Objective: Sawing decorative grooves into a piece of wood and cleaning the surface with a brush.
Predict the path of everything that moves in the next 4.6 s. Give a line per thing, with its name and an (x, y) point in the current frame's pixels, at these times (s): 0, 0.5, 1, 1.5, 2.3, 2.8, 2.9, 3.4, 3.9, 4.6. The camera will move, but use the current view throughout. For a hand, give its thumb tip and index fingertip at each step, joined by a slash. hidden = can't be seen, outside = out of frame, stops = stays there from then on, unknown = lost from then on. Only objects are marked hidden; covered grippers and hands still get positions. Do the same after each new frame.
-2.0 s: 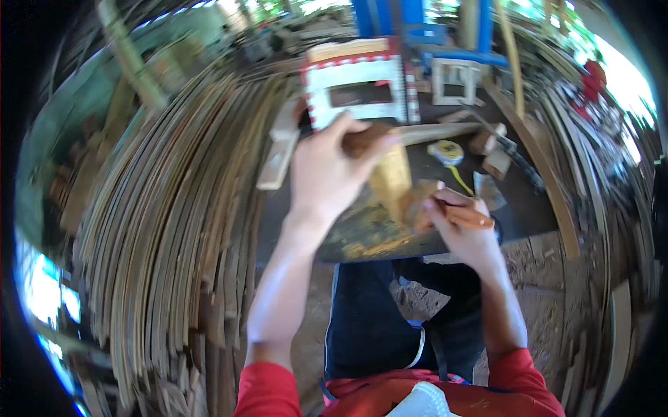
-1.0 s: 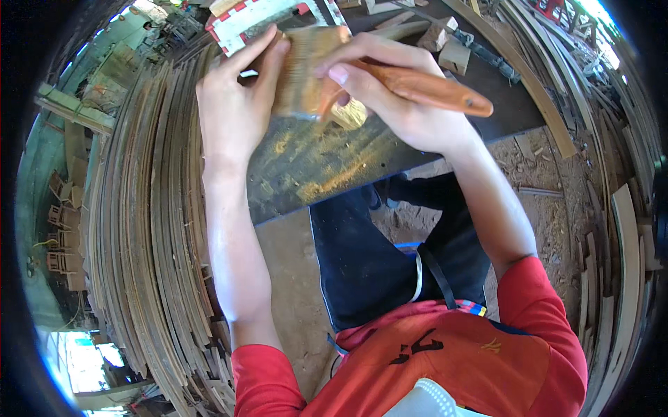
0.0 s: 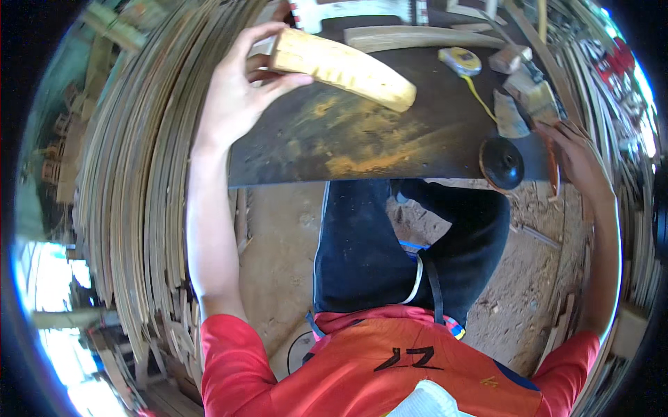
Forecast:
curved grooved piece of wood: (344, 69) (331, 98) (349, 98) (385, 99) (389, 105) stops
paintbrush with orange handle: (547, 125) (536, 134) stops
narrow hand saw with black handle: (530, 69) (530, 69) (536, 72) (541, 57) (390, 162) (386, 160) (385, 162) (386, 167) (386, 162) (394, 168)
left hand: (304, 80)/(284, 27) (285, 116)/(266, 90) (316, 116)/(292, 92) (363, 127)/(337, 99) (360, 147)/(335, 112) (356, 142)/(336, 113) (356, 145)/(334, 117) stops
right hand: (562, 150)/(542, 123) (563, 158)/(556, 148) (542, 89)/(541, 64) (550, 75)/(551, 55) (407, 183)/(422, 177) (399, 190)/(415, 192) (398, 193)/(411, 194) (398, 205)/(408, 200) (400, 203)/(411, 198) (403, 210)/(416, 206)

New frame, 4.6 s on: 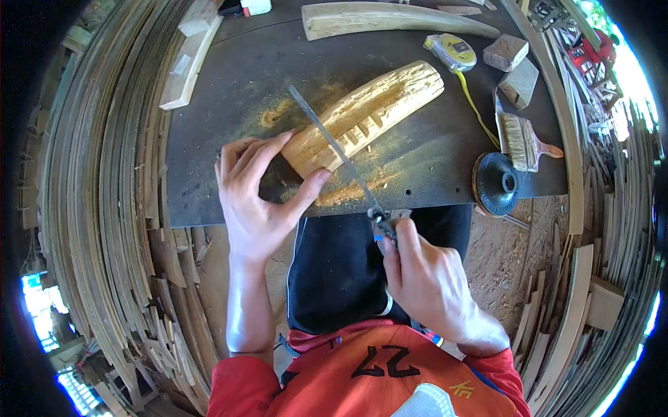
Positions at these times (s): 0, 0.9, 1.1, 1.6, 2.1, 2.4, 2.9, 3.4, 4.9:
curved grooved piece of wood: (363, 113) (363, 114) (364, 114) (360, 112) (361, 117) (360, 114) (364, 119) (362, 113) (379, 117)
narrow hand saw with black handle: (376, 212) (380, 216) (378, 215) (368, 198) (375, 208) (358, 186) (379, 217) (370, 202) (411, 242)
left hand: (319, 174)/(289, 136) (321, 172)/(290, 136) (322, 171)/(292, 135) (316, 167)/(289, 131) (319, 169)/(291, 137) (322, 167)/(290, 135) (325, 166)/(291, 132) (326, 164)/(292, 132) (332, 167)/(303, 132)
right hand: (383, 248)/(398, 244) (386, 249)/(401, 247) (382, 249)/(398, 246) (376, 235)/(391, 231) (375, 238)/(389, 232) (368, 225)/(381, 216) (378, 239)/(395, 236) (377, 228)/(394, 222) (399, 257)/(414, 251)

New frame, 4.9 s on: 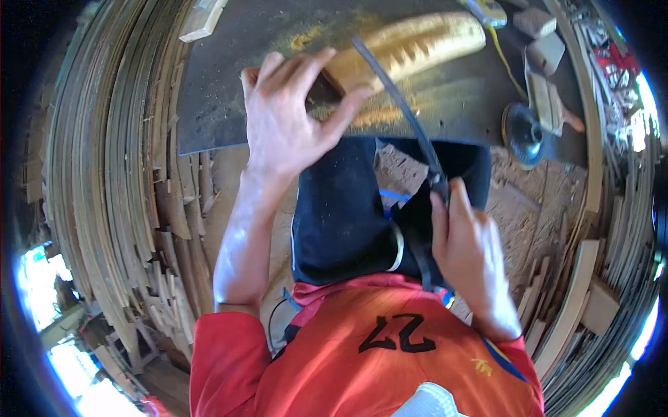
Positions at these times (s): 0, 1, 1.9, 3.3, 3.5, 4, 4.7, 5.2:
curved grooved piece of wood: (406, 48) (398, 48) (394, 50) (391, 56) (386, 54) stops
narrow hand saw with black handle: (435, 175) (391, 143) (382, 137) (380, 137) (374, 134) (369, 123) (398, 152) (444, 219)
left hand: (356, 93)/(328, 57) (349, 101)/(317, 60) (344, 97)/(313, 62) (343, 97)/(313, 61) (341, 96)/(312, 62) (343, 97)/(315, 62) (346, 96)/(322, 58) (342, 92)/(319, 53)
right hand: (423, 191)/(438, 186) (393, 175)/(415, 171) (389, 167)/(407, 166) (386, 168)/(403, 165) (382, 167)/(399, 161) (379, 155)/(397, 157) (392, 180)/(410, 177) (436, 235)/(441, 231)

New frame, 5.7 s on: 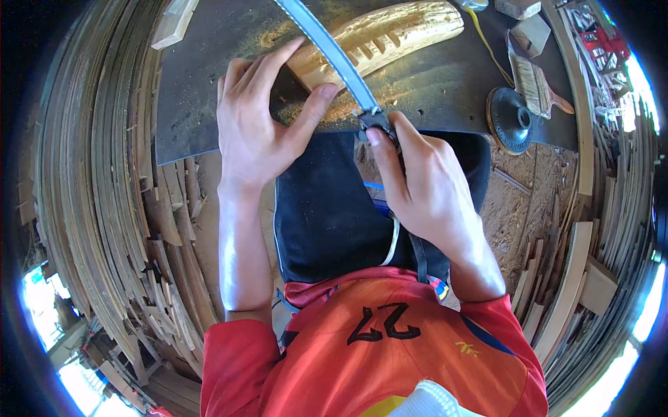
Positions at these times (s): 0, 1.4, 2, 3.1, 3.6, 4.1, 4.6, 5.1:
narrow hand saw with black handle: (371, 114) (344, 86) (342, 82) (385, 145) (392, 153) (428, 208) (395, 118) (390, 107)
left hand: (330, 87)/(299, 44) (317, 88)/(301, 46) (321, 91)/(305, 79) (319, 89)/(306, 78) (322, 80)/(304, 73) (320, 75)/(304, 67) (321, 80)/(304, 67) (320, 81)/(304, 64)
right hand: (370, 139)/(391, 145) (350, 114)/(372, 118) (345, 113)/(372, 121) (377, 162)/(400, 169) (383, 168)/(406, 176) (424, 223)/(441, 221) (395, 143)/(410, 151) (385, 132)/(395, 130)

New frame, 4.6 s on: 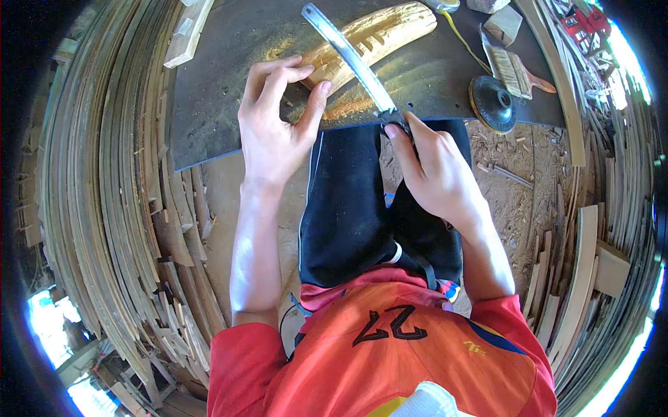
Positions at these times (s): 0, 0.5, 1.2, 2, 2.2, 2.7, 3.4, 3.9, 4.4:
curved grooved piece of wood: (371, 40) (365, 41) (367, 43) (364, 43) (352, 39) (369, 44) (369, 34) (368, 37) (366, 40)
narrow hand saw with black handle: (388, 113) (383, 104) (379, 107) (406, 126) (386, 96) (398, 130) (368, 105) (454, 161) (485, 183)
left hand: (322, 86)/(307, 75) (321, 86)/(307, 73) (321, 87)/(307, 74) (327, 87)/(309, 74) (325, 79)/(306, 68) (339, 98)/(313, 84) (320, 89)/(301, 74) (328, 85)/(304, 75) (125, 197)/(149, 108)
right hand: (391, 134)/(405, 141) (382, 126)/(390, 124) (375, 126)/(392, 132) (394, 140)/(413, 142) (385, 118)/(408, 124) (398, 147)/(417, 145) (378, 129)/(400, 130) (450, 183)/(462, 186) (467, 204)/(469, 199)

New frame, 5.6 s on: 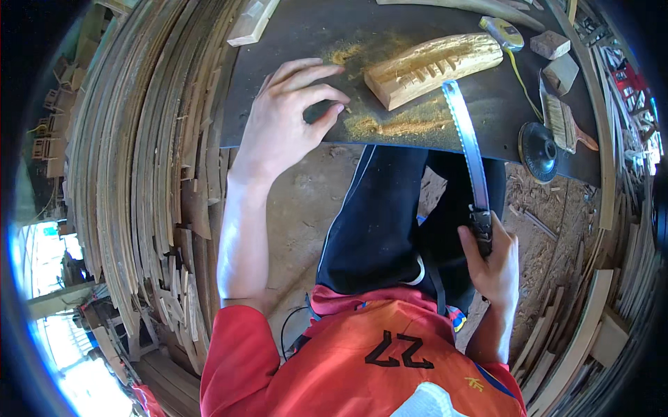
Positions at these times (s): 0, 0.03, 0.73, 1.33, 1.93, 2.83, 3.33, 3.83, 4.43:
narrow hand saw with black handle: (480, 212) (478, 211) (472, 201) (441, 166) (446, 164) (430, 141) (453, 191) (449, 195) (445, 190)
tiny wood chip: (348, 109) (349, 109) (218, 64) hidden hidden hidden hidden hidden hidden
left hand: (337, 106)/(340, 96) (338, 106)/(340, 98) (222, 62)/(216, 42) (395, 104)/(375, 60) (398, 105)/(379, 65) (384, 101)/(371, 63) (383, 108)/(369, 67) (383, 109)/(369, 69) (378, 105)/(368, 66)
right hand: (462, 230)/(477, 233) (461, 229)/(475, 232) (456, 221)/(471, 225) (442, 189)/(456, 188) (444, 184)/(455, 176) (427, 163)/(444, 170) (454, 211)/(465, 214) (448, 211)/(447, 217) (439, 210)/(452, 206)

